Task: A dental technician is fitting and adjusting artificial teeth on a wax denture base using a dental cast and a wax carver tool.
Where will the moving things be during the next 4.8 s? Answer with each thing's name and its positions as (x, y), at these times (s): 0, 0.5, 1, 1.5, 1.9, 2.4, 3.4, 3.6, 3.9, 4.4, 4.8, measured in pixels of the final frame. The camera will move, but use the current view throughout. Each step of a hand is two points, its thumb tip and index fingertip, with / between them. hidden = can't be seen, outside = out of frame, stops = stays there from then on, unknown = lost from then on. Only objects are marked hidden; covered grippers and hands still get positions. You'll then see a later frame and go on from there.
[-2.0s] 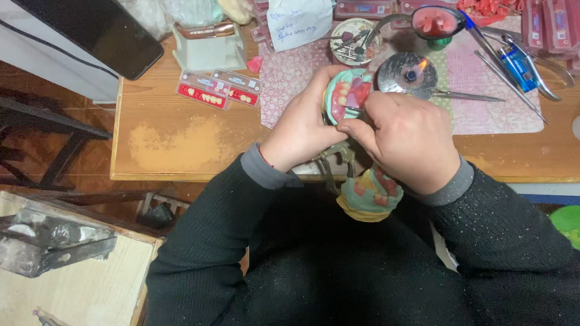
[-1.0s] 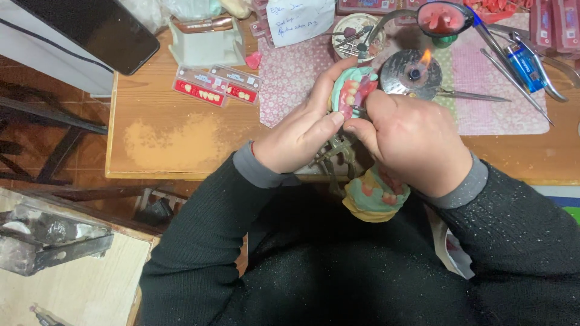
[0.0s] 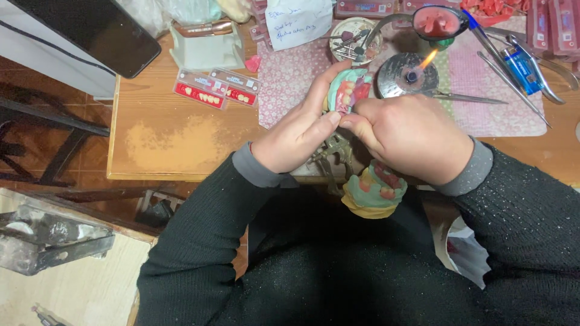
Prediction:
metal articulator with green dental casts: (350, 143) (349, 145) (357, 130) (361, 127) (371, 133) (356, 140) (357, 142) (355, 138) (359, 131) (358, 135) (360, 137)
flat steel wax carving knife: (350, 112) (492, 207) outside outside (540, 171) (525, 151) (525, 151) (525, 151) (525, 151) (518, 146) (505, 143)
translucent alcohol torch bottle: outside outside outside outside outside outside (384, 116) (430, 115) outside outside outside
left hand: (338, 115)/(344, 62) (339, 112)/(349, 62) (357, 97)/(351, 49) (354, 94)/(351, 52) (364, 98)/(365, 44) (337, 111)/(341, 55) (343, 116)/(352, 58) (339, 112)/(351, 57) (348, 111)/(351, 50) stops
right hand: (347, 123)/(369, 128) (368, 130)/(378, 150) (570, 260)/(578, 284) outside (549, 176)/(554, 172) outside (375, 150)/(396, 103) (413, 147)/(445, 99) outside (521, 150)/(526, 140) (504, 158)/(508, 143)

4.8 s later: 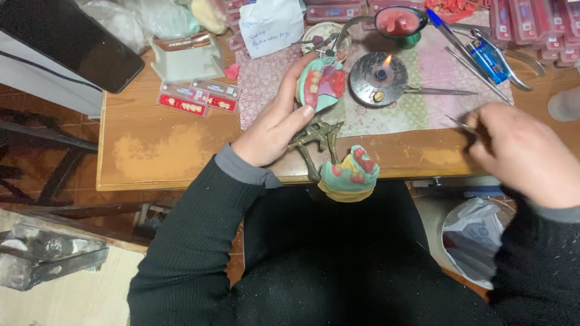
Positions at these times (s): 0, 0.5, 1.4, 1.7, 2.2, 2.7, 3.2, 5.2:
metal articulator with green dental casts: (329, 132) (326, 133) (323, 134) (322, 135) (321, 133) (324, 130) (324, 132) (334, 107)
flat steel wax carving knife: (471, 129) (334, 100) (324, 99) (321, 98) (316, 98) (322, 97) hidden (552, 284)
left hand: (311, 108)/(312, 54) (309, 108)/(309, 56) (309, 108)/(307, 59) (311, 110)/(308, 60) (311, 109)/(307, 60) (311, 108)/(307, 58) (309, 106)/(306, 56) (326, 85)/(319, 26)
right hand: (473, 144)/(475, 130) (319, 117)/(349, 110) (322, 115)/(346, 103) (321, 114)/(345, 110) (320, 111)/(345, 112) (329, 107)/(347, 115) (316, 110)/(318, 98) (539, 294)/(546, 298)

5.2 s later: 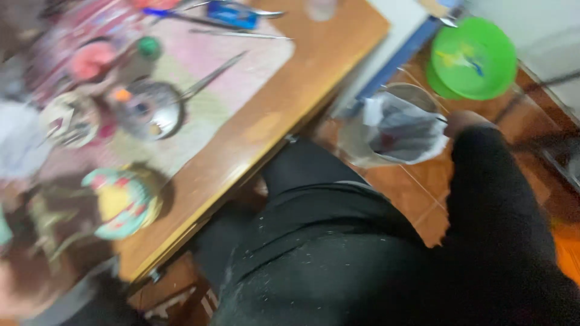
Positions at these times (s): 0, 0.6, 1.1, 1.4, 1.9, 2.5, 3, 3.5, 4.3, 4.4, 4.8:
metal articulator with green dental casts: (68, 219) (68, 228) (68, 227) (73, 224) (90, 224) (125, 228) (122, 228) (129, 225) (124, 221) (125, 224) (126, 225)
flat steel wax carving knife: (441, 119) (239, 75) (224, 88) stops
left hand: outside (20, 272)/outside (20, 274)/outside (8, 285)/outside (12, 278)/outside (87, 279)/(39, 234) (91, 269)/(44, 229) (102, 266)/(61, 229) (108, 287)/outside (106, 289)/outside (102, 288)/outside
right hand: (443, 131)/(450, 128) (251, 73)/(254, 75) (155, 234)/(95, 189) (152, 241)/(84, 188) (167, 253)/(100, 192) (153, 251)/(113, 208) (148, 257)/(103, 206) (152, 258)/(103, 207) (147, 238)/(115, 204) (146, 240)/(114, 206) (149, 241)/(118, 209)

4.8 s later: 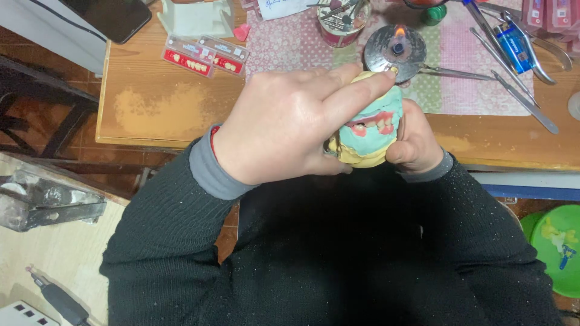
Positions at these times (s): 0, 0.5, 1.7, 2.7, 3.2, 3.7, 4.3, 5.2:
metal articulator with green dental casts: (366, 120) (366, 121) (343, 98) (322, 96) stops
red card of denture teeth: (188, 57) (188, 57) (188, 57) (167, 62) (136, 65) (142, 65) stops
red card of denture teeth: (226, 55) (226, 55) (226, 55) (226, 55) (209, 69) (206, 91) (202, 92) (223, 76)
small ivory artificial tooth: hidden hidden hidden hidden hidden hidden (174, 102) (209, 179)
left hand: (353, 151)/(389, 75) (357, 146)/(396, 80) (338, 127)/(361, 86) (209, 125)/(189, 77) (173, 109)/(147, 72) (183, 92)/(181, 90) (183, 110)/(178, 100) (205, 181)/(190, 176)
right hand: (395, 154)/(352, 100) (386, 158)/(351, 102) (340, 148)/(358, 70) (265, 204)/(253, 170) (193, 144)/(202, 79) (202, 159)/(199, 97) (199, 161)/(198, 97) (222, 178)/(216, 176)

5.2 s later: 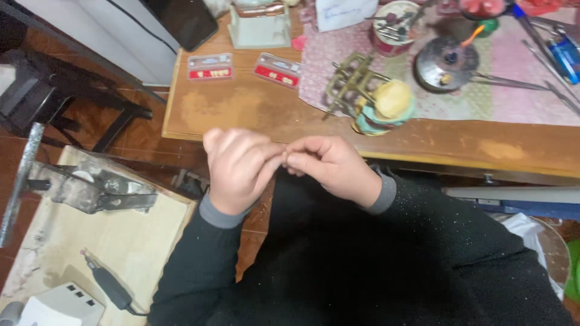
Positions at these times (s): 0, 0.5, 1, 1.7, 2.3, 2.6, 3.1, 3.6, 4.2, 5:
small ivory artificial tooth: (285, 158) (348, 219) hidden hidden hidden hidden (175, 301) (189, 309) stops
dark rotary handpiece with pink bur: (108, 283) (108, 283) (108, 283) (132, 278) (188, 243) (186, 255) (190, 284) (207, 285) (208, 282) (207, 279)
left hand: (285, 156)/(277, 149) (354, 227)/(349, 221) (257, 262)/(252, 267) (153, 282)/(153, 282) (130, 300)/(132, 292) (126, 297)/(121, 292) (180, 303)/(171, 303) (194, 308)/(181, 310) stops
right hand: (292, 160)/(284, 159) (348, 212)/(345, 220) (293, 256)/(279, 249) (290, 184)/(289, 179) (174, 256)/(168, 249) (172, 269)/(165, 262) (189, 301)/(189, 292) (203, 312)/(210, 287) (203, 308)/(214, 279) (202, 304)/(211, 275)

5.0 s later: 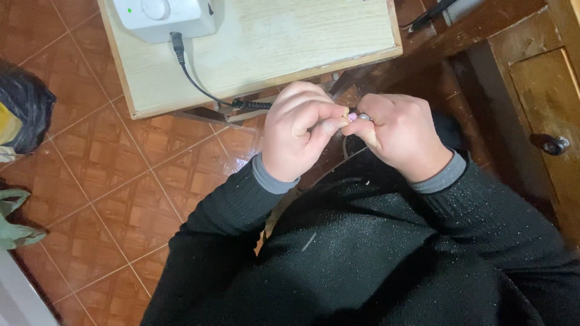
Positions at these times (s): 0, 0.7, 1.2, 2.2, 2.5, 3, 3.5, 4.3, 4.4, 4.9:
small ivory artificial tooth: (346, 115) (348, 115) (352, 118) (351, 124) (350, 124) (352, 121) (352, 123) (355, 120) stops
dark rotary handpiece with pink bur: (366, 117) (373, 120) (378, 123) (380, 124) (377, 124) (382, 124) (380, 125) (383, 123) (382, 124) (390, 126)
left hand: (344, 119)/(340, 110) (347, 119)/(343, 111) (349, 120)/(344, 115) (350, 126)/(346, 118) (350, 127)/(346, 120) (350, 124)/(344, 118) (352, 125)/(348, 118) (353, 123)/(349, 115) stops

